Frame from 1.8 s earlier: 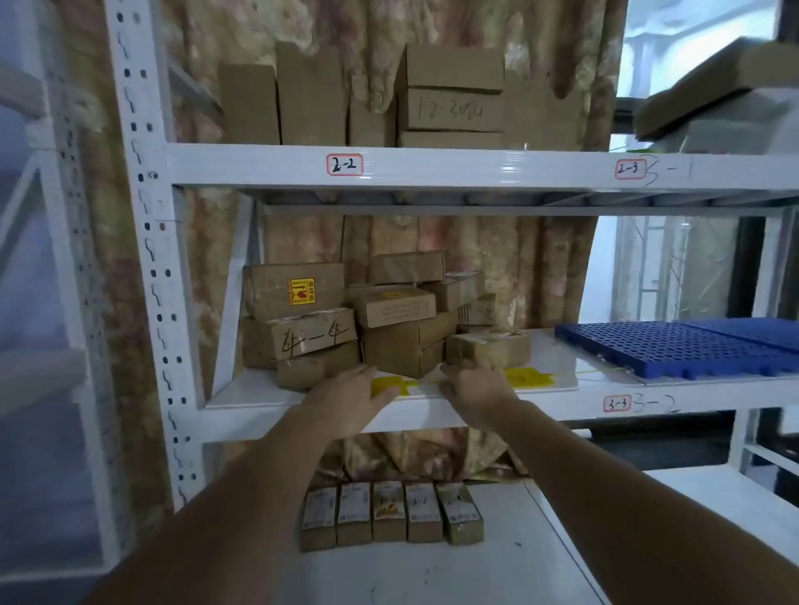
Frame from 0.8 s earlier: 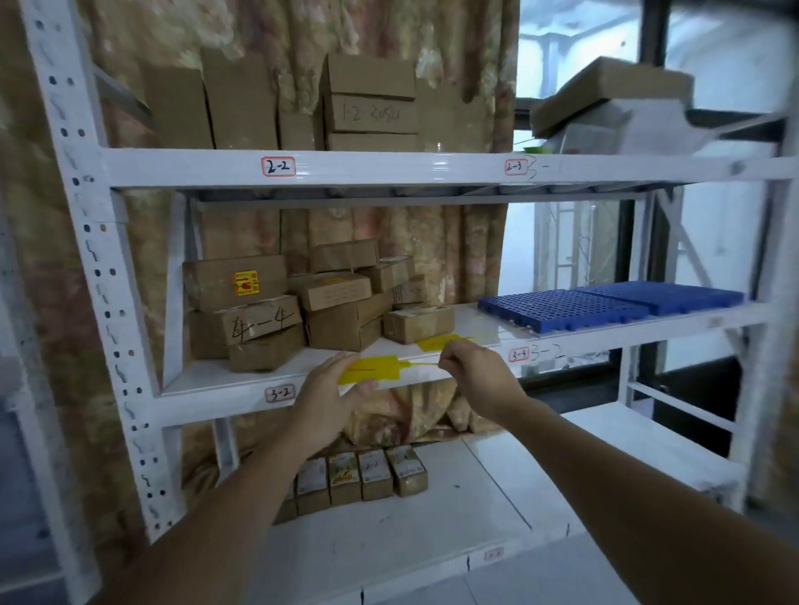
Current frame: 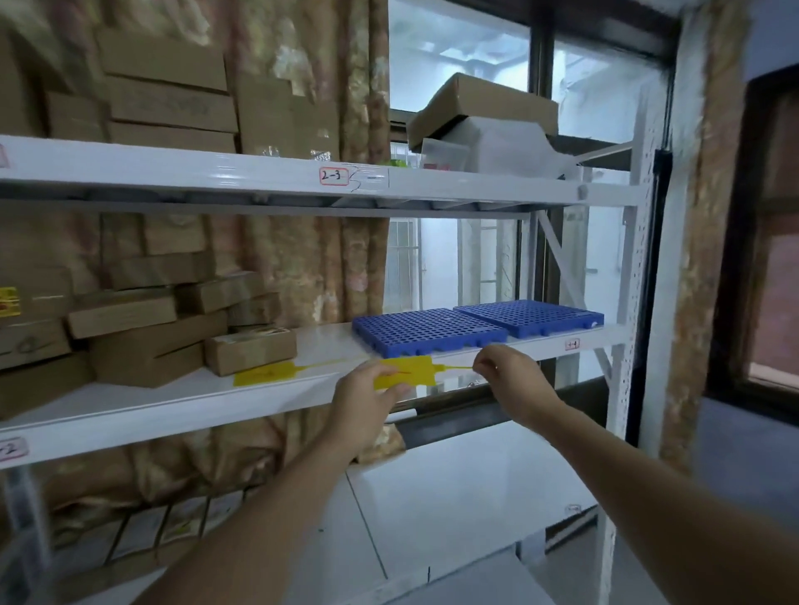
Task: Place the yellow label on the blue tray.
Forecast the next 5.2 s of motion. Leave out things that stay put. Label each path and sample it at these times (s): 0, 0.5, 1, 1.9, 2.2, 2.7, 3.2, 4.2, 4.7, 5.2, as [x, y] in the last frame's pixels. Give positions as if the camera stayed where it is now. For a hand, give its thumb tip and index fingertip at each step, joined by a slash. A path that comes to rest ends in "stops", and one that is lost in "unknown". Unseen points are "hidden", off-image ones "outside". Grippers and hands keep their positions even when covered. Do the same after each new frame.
yellow plastic label tag: [406, 372] [399, 333] [407, 334] stops
yellow plastic label tag: [266, 373] [266, 373] [266, 373] [266, 373] [266, 373] [266, 377] [382, 344] [544, 307] [548, 313] [558, 312]
left hand: [407, 385]/[397, 369] [402, 338]/[390, 328] [412, 335]/[401, 324] [278, 361]/[262, 376] [251, 374]/[233, 379] [254, 387]/[235, 387] [365, 355]/[357, 344] [530, 313]/[514, 309] [530, 320]/[514, 322] [533, 318]/[511, 312]
right hand: [481, 364]/[477, 368] [463, 325]/[453, 327] [459, 325]/[450, 329] [345, 341]/[342, 329] [328, 364]/[328, 355] [339, 367]/[336, 371] [450, 356]/[453, 360] [589, 305]/[588, 308] [571, 313]/[572, 316] [572, 299]/[563, 295]

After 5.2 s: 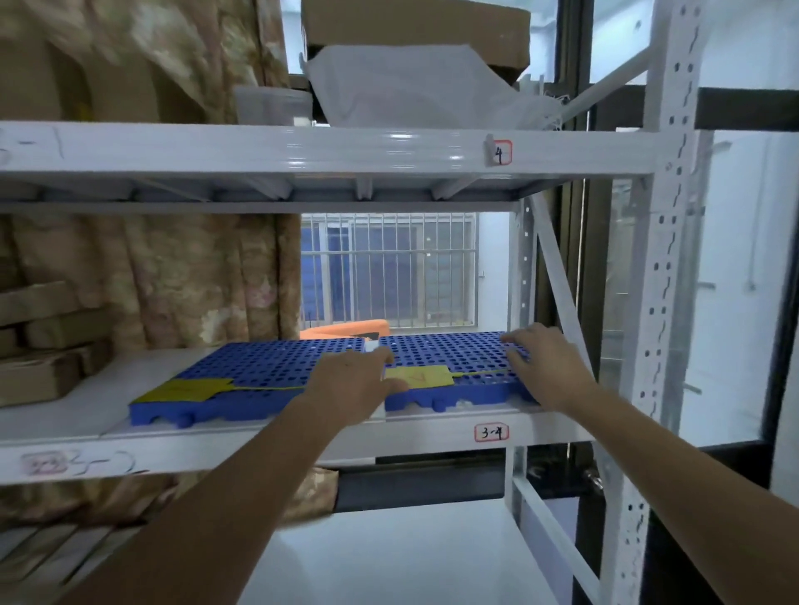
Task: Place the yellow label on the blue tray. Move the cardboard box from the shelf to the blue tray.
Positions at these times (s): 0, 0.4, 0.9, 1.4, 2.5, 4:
left hand: [406, 378]/[387, 361] [247, 393]/[228, 365] outside outside outside outside
right hand: [507, 348]/[501, 338] [279, 384]/[297, 335] outside outside outside outside

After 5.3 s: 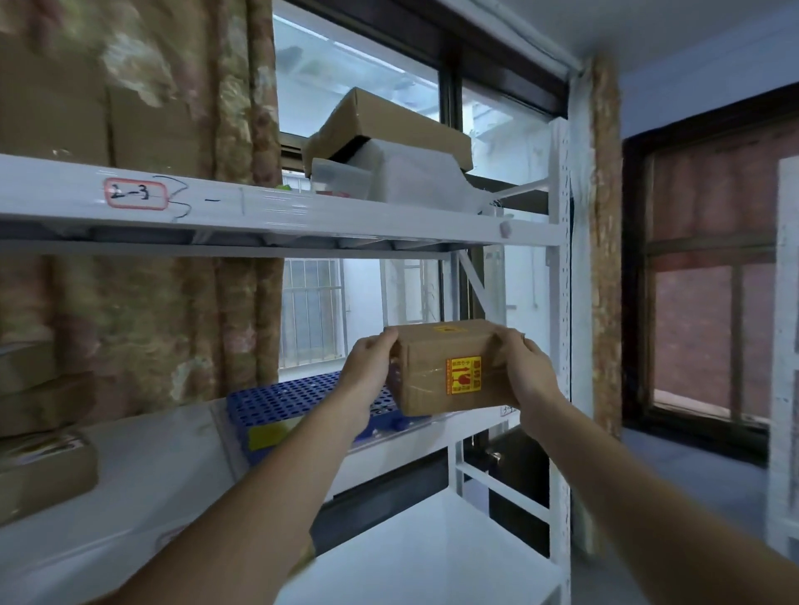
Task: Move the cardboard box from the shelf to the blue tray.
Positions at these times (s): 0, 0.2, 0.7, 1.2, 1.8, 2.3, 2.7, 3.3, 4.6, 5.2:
large cardboard box with yellow fragile sticker: [449, 367] [469, 360] [449, 335] [430, 325] [414, 344] [410, 351] stops
left hand: [392, 325]/[394, 336] [421, 320]/[426, 335] [434, 308]/[437, 319] [427, 300]/[408, 308] [402, 322]/[410, 328] [399, 325]/[394, 338] [395, 326]/[364, 326] [238, 423]/[184, 448] unknown
right hand: [500, 329]/[497, 342] [515, 323]/[505, 339] [482, 294]/[472, 314] [441, 301]/[429, 316] [424, 318]/[420, 333] [424, 320]/[419, 337] [414, 307]/[405, 291] [255, 425]/[218, 400] unknown

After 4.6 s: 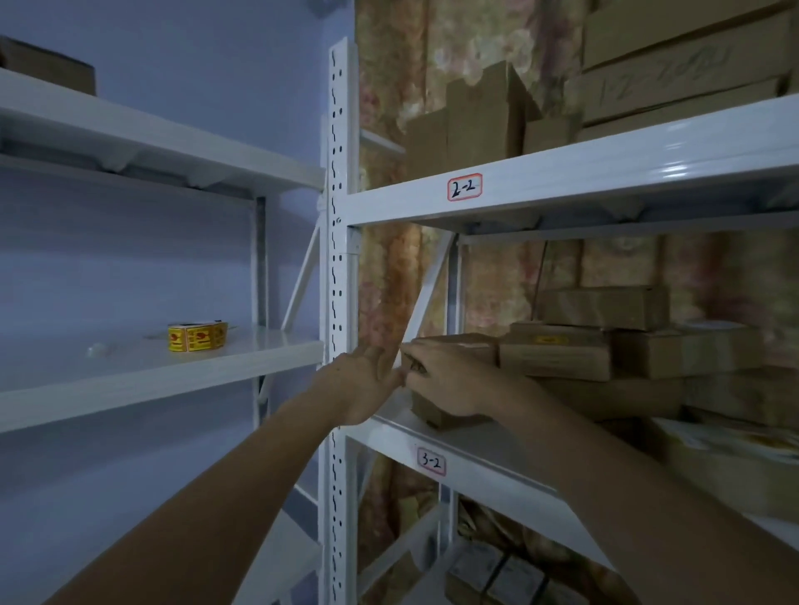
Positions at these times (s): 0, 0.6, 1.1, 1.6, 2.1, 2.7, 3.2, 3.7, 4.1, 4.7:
cardboard box marked 4-4: [452, 349] [442, 362] [435, 361] [424, 314] [463, 336] outside outside outside outside outside
left hand: [411, 364]/[387, 363] [413, 320]/[429, 347] [408, 335]/[419, 350] [392, 302]/[404, 314] [430, 305]/[448, 313] outside outside outside outside outside
right hand: [408, 370]/[414, 377] [434, 328]/[455, 323] [430, 337]/[444, 345] [416, 287]/[460, 295] [470, 296]/[489, 305] outside outside outside outside outside

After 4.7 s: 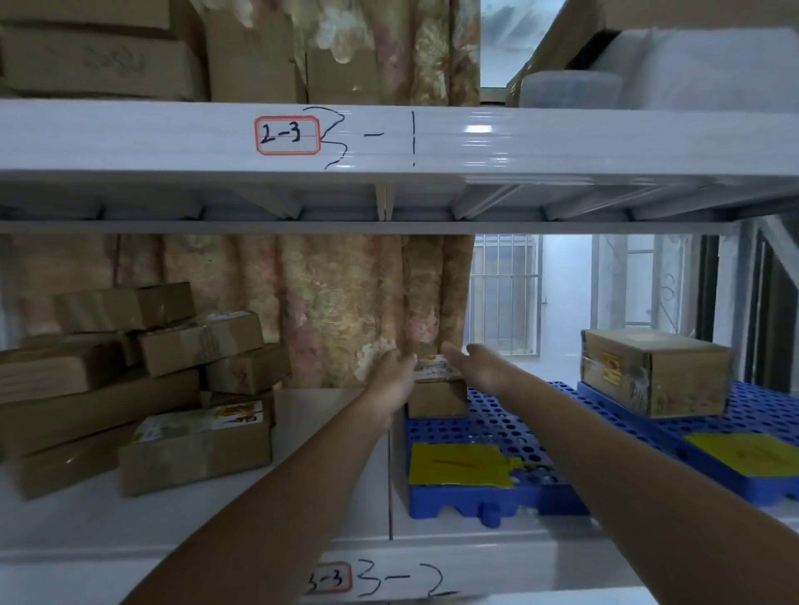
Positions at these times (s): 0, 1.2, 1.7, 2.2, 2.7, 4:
small plain cardboard box: outside outside outside outside outside [243, 474]
left hand: [414, 352]/[400, 350] outside outside outside outside [190, 463]/[248, 427]
right hand: [440, 342]/[440, 350] outside outside outside outside [248, 492]/[254, 451]

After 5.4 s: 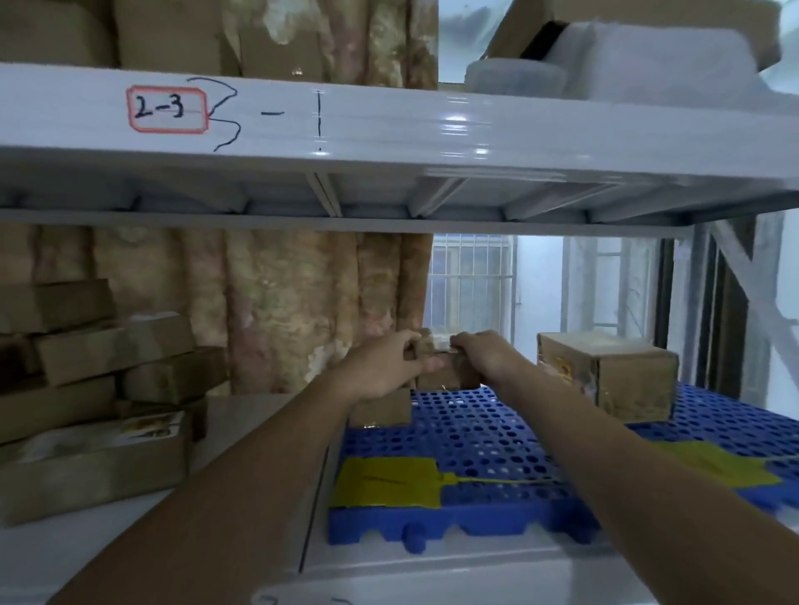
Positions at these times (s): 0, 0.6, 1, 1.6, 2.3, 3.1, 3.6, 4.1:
small plain cardboard box: [443, 365] [442, 398] [440, 388] stops
left hand: [449, 361]/[423, 339] [452, 377]/[418, 380] [404, 325]/[397, 339] [102, 437]/[97, 431] outside outside outside outside
right hand: [450, 339]/[451, 357] [448, 369]/[450, 387] [438, 329]/[453, 319] [116, 420]/[127, 390] outside outside outside outside/[46, 338]

